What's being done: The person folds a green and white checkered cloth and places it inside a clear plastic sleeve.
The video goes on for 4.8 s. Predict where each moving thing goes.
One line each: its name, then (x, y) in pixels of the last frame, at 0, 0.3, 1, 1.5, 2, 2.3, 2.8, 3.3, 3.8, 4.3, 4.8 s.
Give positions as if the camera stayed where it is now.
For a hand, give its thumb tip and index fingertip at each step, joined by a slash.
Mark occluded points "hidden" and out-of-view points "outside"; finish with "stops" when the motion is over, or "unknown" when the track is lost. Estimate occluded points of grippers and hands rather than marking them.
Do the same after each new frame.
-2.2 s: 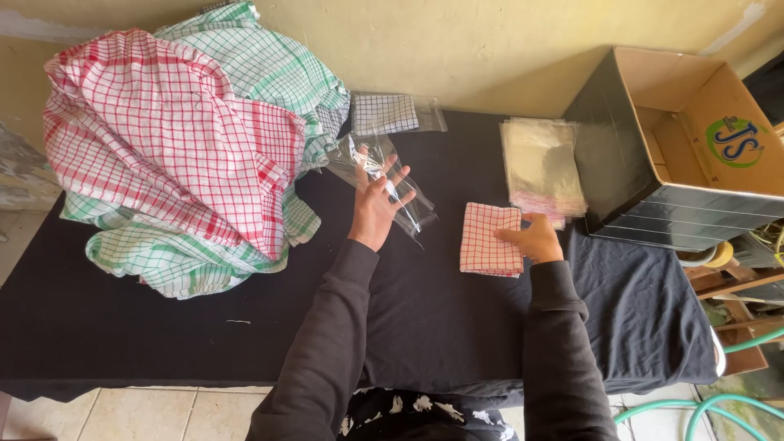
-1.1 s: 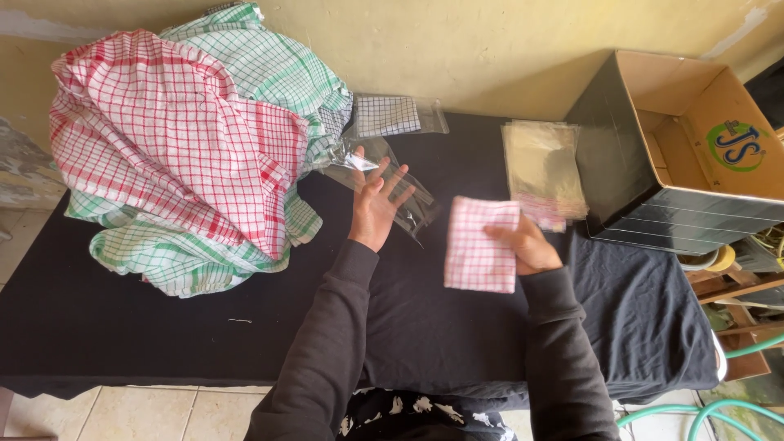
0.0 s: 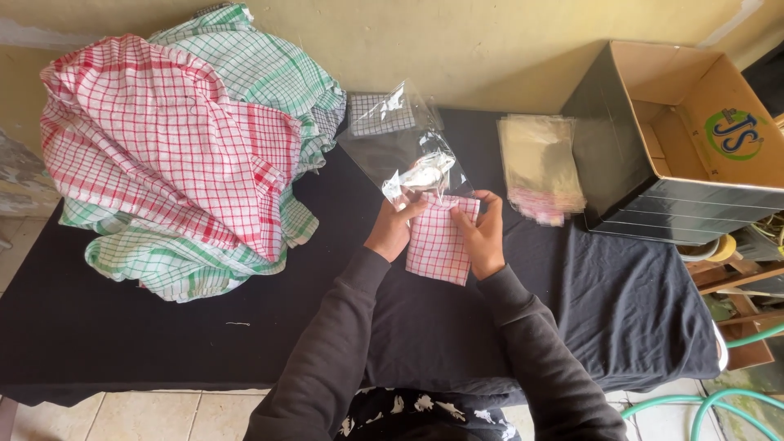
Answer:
folded red and white checkered cloth: (441, 239) (439, 242) (438, 238) (440, 236) (444, 232) (443, 232) (442, 228) (442, 225) (440, 215) (418, 200) (425, 196)
clear plastic sleeve: (399, 147) (430, 152) (420, 151) (420, 150) (430, 153) (421, 159) (412, 152) (409, 154) (414, 161) (387, 171) (404, 163)
left hand: (434, 202)/(425, 172) (441, 213)/(445, 177) (455, 216)/(451, 187) (448, 213)/(444, 185) (454, 206)/(454, 199) (451, 213)/(451, 207) (442, 205)/(442, 203) (436, 205)/(438, 205) (429, 195)/(435, 200) (391, 181)/(404, 177) (376, 168)/(420, 166)
right hand: (461, 209)/(479, 193) (451, 213)/(470, 198) (462, 204)/(475, 200) (466, 203)/(480, 201) (469, 203)/(489, 201) (468, 204)/(491, 197) (467, 209)/(488, 200) (468, 210)/(486, 198) (464, 216)/(485, 197) (436, 249)/(429, 212) (447, 223)/(438, 196)

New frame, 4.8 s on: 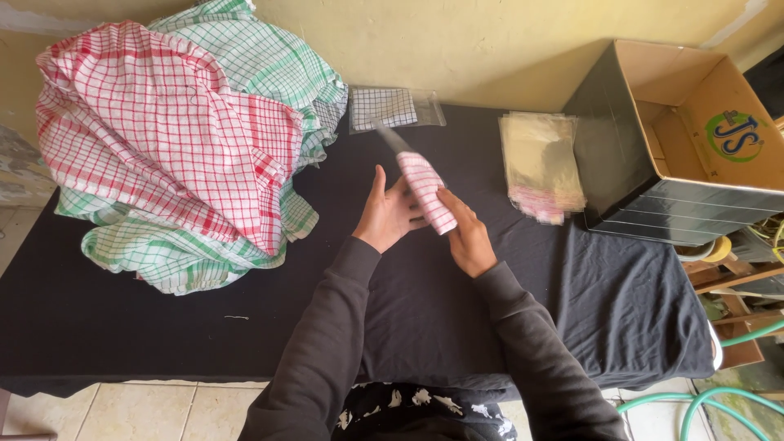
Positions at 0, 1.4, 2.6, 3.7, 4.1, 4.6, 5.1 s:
folded red and white checkered cloth: (426, 192) (439, 189) (457, 187) (416, 202) (420, 197) (419, 196) (444, 189)
clear plastic sleeve: (405, 159) (396, 130) (442, 160) (408, 187) (414, 189) (419, 202) (446, 195)
left hand: (377, 163)/(422, 162) (413, 178)/(415, 161) (436, 194)/(405, 166) (377, 166)/(406, 161) (387, 169)/(417, 168) (388, 169)/(418, 165) (403, 171)/(411, 169)
right hand: (448, 220)/(440, 193) (450, 215)/(447, 201) (467, 198)/(466, 181) (423, 226)/(400, 205) (422, 227)/(401, 206) (415, 245)/(404, 204) (471, 198)/(475, 180)

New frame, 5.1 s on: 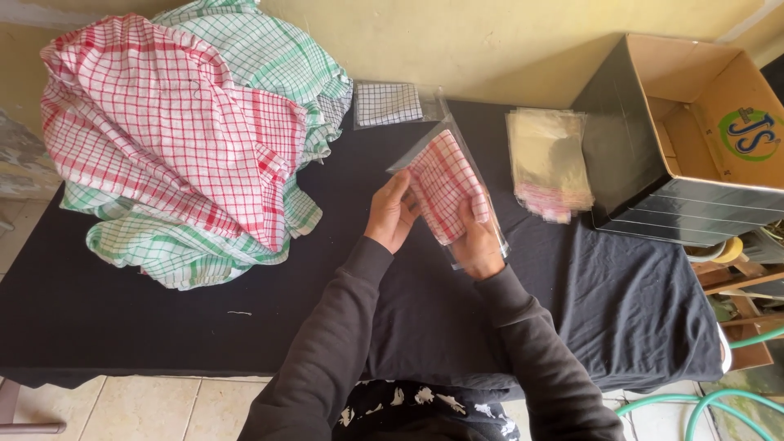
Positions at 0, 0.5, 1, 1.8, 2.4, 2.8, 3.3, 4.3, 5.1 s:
folded red and white checkered cloth: (448, 186) (447, 190) (448, 185) (436, 184) (439, 182) (440, 182) (447, 186) (415, 168) (434, 196)
clear plastic sleeve: (450, 192) (446, 191) (448, 186) (436, 185) (443, 188) (442, 187) (452, 192) (430, 163) (434, 194)
left hand: (407, 168)/(415, 166) (410, 172)/(413, 170) (426, 181)/(423, 166) (411, 173)/(407, 160) (433, 184)/(426, 168) (434, 186)/(422, 159) (375, 159)/(420, 161) (389, 163)/(394, 156) (431, 187)/(429, 172)
right hand: (476, 196)/(480, 177) (448, 198)/(452, 182) (446, 191)/(450, 181) (445, 200)/(443, 198) (449, 195)/(444, 196) (450, 204)/(451, 201) (452, 202)/(455, 195) (526, 192)/(505, 170) (451, 193)/(455, 181)

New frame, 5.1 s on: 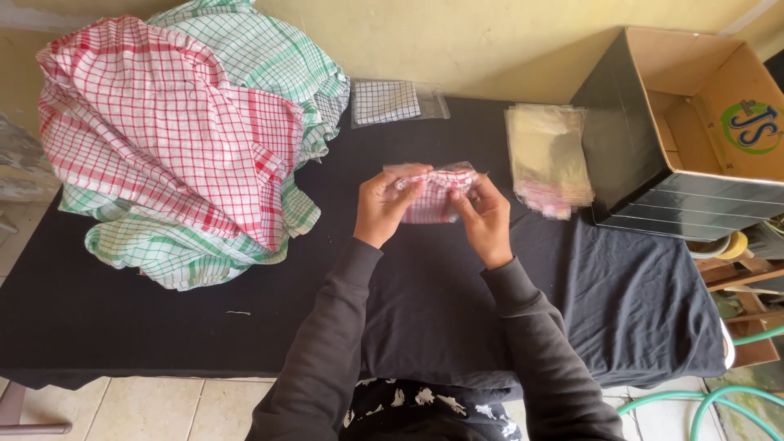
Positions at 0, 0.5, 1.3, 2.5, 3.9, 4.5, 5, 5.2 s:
folded red and white checkered cloth: (432, 195) (419, 192) (440, 226) (430, 190) (456, 111) stops
clear plastic sleeve: (432, 192) (434, 198) (451, 230) (445, 187) (465, 112) stops
left hand: (429, 185)/(427, 171) (466, 214)/(471, 209) (452, 233)/(445, 201) (400, 170)/(396, 156) (387, 174)/(392, 168) (391, 174)/(395, 168) (396, 176)/(400, 172) (398, 177)/(403, 173)
right hand: (449, 191)/(453, 179) (489, 186)/(458, 176) (479, 226)/(488, 197) (501, 205)/(483, 188) (478, 126)/(478, 129) (473, 135)/(488, 127) (396, 144)/(384, 131) (388, 143)/(377, 126)

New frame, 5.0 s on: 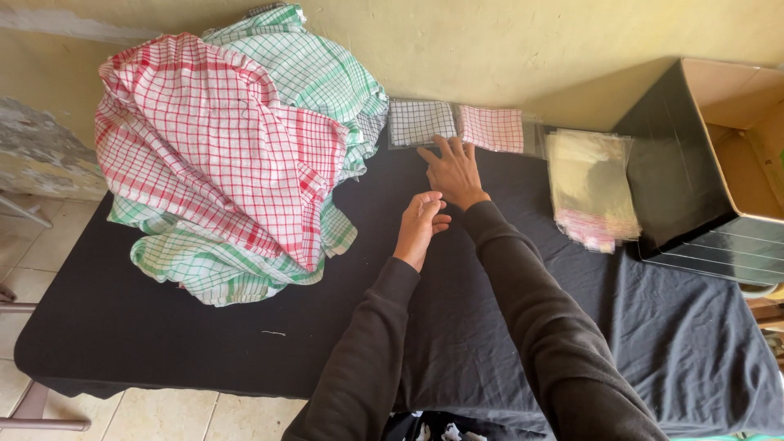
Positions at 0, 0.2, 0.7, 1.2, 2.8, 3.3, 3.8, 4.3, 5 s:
green and white checkered cloth: (310, 71) (310, 71) (310, 71) (310, 71) (412, 92) (466, 164) (543, 162) (637, 239) (466, 307)
left hand: (437, 202)/(440, 196) (439, 203)/(443, 198) (437, 204)/(441, 196) (392, 148)/(385, 129) (570, 48)/(595, 58) (496, 106)/(495, 116) (406, 43)/(428, 42) (456, 117)/(470, 103) (370, 167)/(364, 166)
right hand: (433, 166)/(422, 152) (425, 165)/(414, 146) (451, 191)/(443, 176) (529, 245)/(521, 232) (552, 228)/(546, 216) (595, 183)/(599, 182) (748, 179)/(724, 182) outside (612, 210)/(611, 210)

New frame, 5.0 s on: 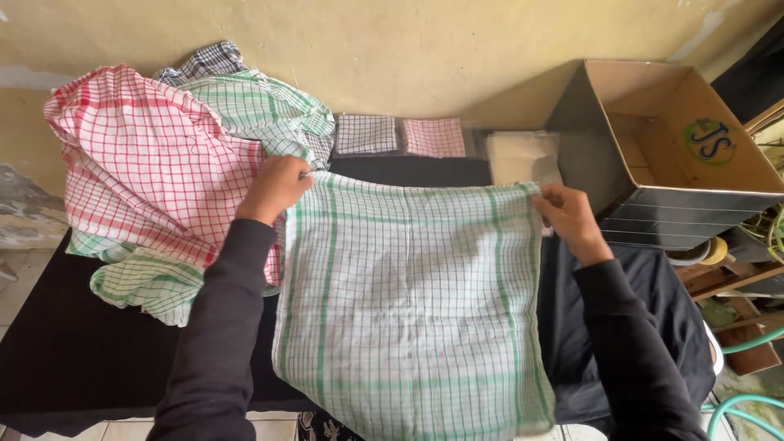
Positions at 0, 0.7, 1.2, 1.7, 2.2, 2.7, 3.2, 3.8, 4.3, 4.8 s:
green and white checkered cloth: (414, 300) (424, 273) (426, 296) (425, 306) (425, 306) (421, 287) stops
left hand: (312, 180)/(307, 180) (317, 171)/(319, 168) (314, 256)/(318, 241) (321, 251)/(321, 242) (331, 246)/(324, 238) (322, 219)/(309, 212) (318, 269)/(301, 240) (310, 328)/(315, 323) (306, 280)/(298, 262) (313, 222)/(313, 210)
right hand: (534, 197)/(534, 197) (556, 172)/(544, 190) (540, 258)/(537, 243) (532, 250)/(530, 236) (513, 251)/(516, 244) (515, 228)/(528, 227) (529, 264)/(541, 244) (551, 343)/(543, 322) (548, 296)/(547, 283) (526, 237)/(529, 220)

